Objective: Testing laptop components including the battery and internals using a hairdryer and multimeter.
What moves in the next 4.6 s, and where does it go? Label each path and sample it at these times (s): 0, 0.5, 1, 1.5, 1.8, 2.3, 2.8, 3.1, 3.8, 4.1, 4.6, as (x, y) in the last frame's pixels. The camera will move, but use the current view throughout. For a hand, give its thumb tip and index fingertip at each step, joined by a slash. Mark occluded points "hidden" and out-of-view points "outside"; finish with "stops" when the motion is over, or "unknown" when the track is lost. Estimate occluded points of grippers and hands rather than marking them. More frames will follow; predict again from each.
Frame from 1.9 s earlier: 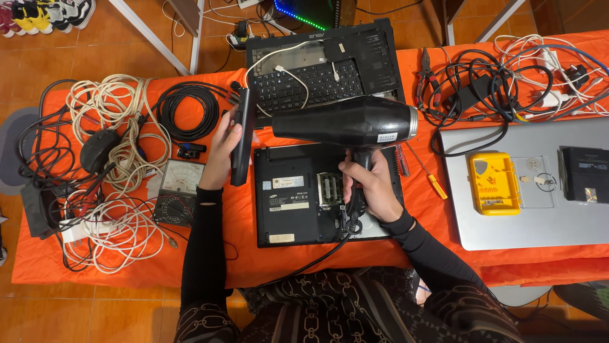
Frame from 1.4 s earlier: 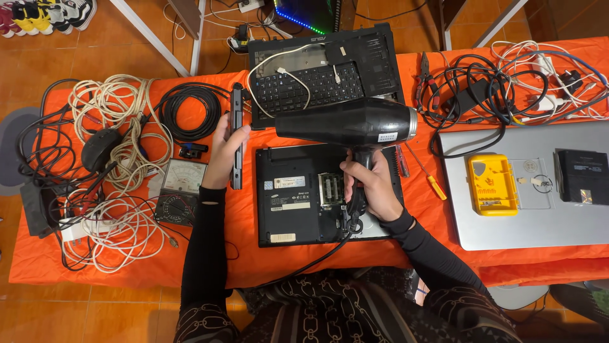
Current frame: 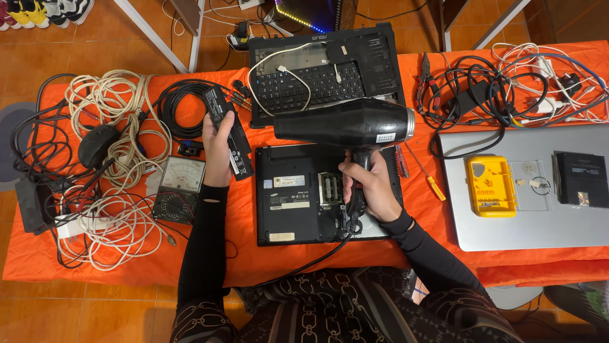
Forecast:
black laptop battery: (228, 134) (227, 133) (225, 131) (209, 121) (208, 118) (215, 119) (210, 111) (214, 110) (221, 106) stops
left hand: (229, 114)/(227, 106) (217, 112)/(224, 105) (219, 115)/(217, 108) (195, 116)/(180, 103) (210, 116)/(183, 101) (206, 113)/(210, 109) (220, 116)/(208, 104) (226, 117)/(202, 98) (232, 117)/(214, 101) stops

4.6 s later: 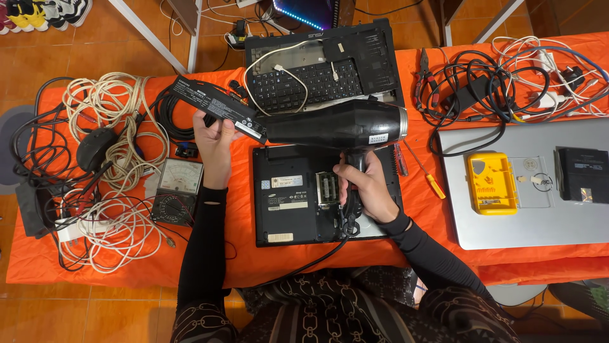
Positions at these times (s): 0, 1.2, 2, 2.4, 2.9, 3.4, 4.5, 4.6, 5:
black hair dryer: (347, 127) (347, 126) (349, 127) (349, 127) (348, 129) (367, 121) (289, 51) (256, 53) (208, 84)
black laptop battery: (220, 109) (221, 108) (221, 109) (217, 116) (234, 127) (251, 135) (189, 133) (176, 140) (162, 154)
left hand: (228, 119)/(212, 103) (231, 119)/(215, 105) (229, 119)/(216, 102) (214, 117)/(218, 106) (244, 129)/(237, 105) (242, 130)/(263, 146) (170, 123)/(176, 120) (154, 129)/(161, 127) (138, 151)/(157, 142)
right hand: (338, 167)/(342, 160) (339, 167)/(341, 160) (340, 167)/(343, 160) (340, 167)/(343, 161) (339, 168)/(342, 162) (349, 161)/(352, 156) (266, 96)/(276, 110) (239, 93)/(249, 104) (199, 107)/(204, 113)

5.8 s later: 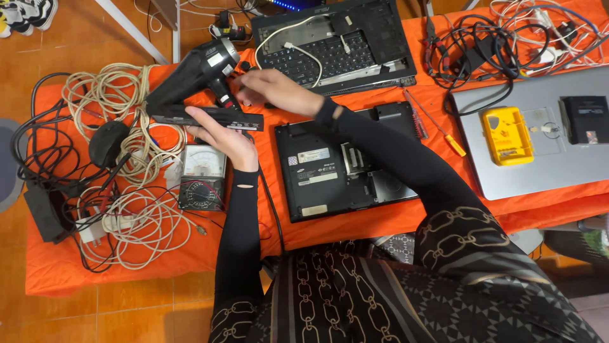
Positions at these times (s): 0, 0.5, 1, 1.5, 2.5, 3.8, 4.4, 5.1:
black laptop battery: (207, 117) (315, 103) (354, 96) (356, 107) (353, 100) (351, 98) (350, 98) (346, 101)
left hand: (193, 113)/(190, 122) (288, 104)/(293, 99) (331, 109)/(316, 85) (331, 121)/(314, 98) (329, 119)/(311, 96) (329, 114)/(311, 92) (328, 113)/(311, 91) (322, 110)/(317, 93)
right hand: (246, 81)/(237, 85) (351, 122)/(347, 102) (390, 99)/(391, 84) (391, 108)/(393, 91) (383, 103)/(386, 83) (381, 104)/(383, 82) (378, 104)/(382, 80) (374, 107)/(375, 94)

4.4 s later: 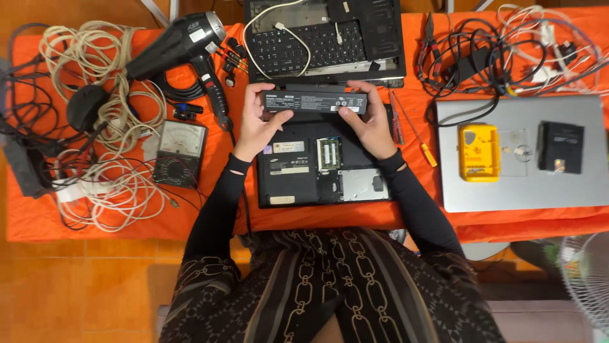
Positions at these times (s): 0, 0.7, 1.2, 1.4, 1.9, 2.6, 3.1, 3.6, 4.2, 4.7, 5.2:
black laptop battery: (314, 100) (311, 101) (313, 111) (311, 111) (308, 114) (308, 111) (309, 114) (326, 99) (364, 64) (395, 70) (391, 87)
left hand: (290, 112)/(273, 87) (283, 109)/(280, 90) (281, 111)/(282, 95) (282, 112)/(282, 94) (277, 114)/(275, 90) (276, 113)/(273, 86) (280, 111)/(276, 86) (275, 106)/(269, 85) (274, 100)/(275, 91) (276, 104)/(276, 97) (277, 105)/(278, 99)
right hand: (341, 110)/(348, 84) (340, 110)/(342, 96) (340, 121)/(344, 109) (339, 121)/(344, 110) (332, 127)/(333, 107) (328, 124)/(329, 106) (330, 127)/(331, 100) (349, 113)/(350, 103) (399, 83)/(385, 85) (397, 72)/(396, 67) (394, 79)/(394, 81)

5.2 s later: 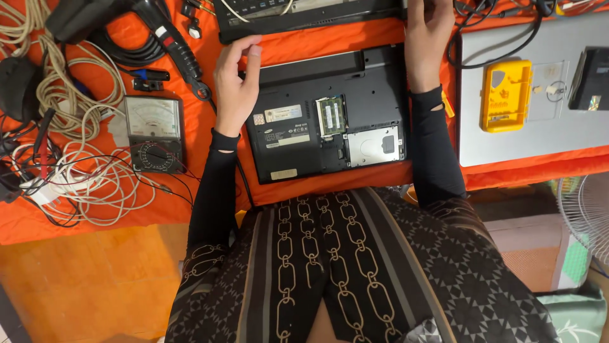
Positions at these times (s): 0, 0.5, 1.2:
right hand: outside (422, 4)/(425, 1) (427, 110)/(430, 97)

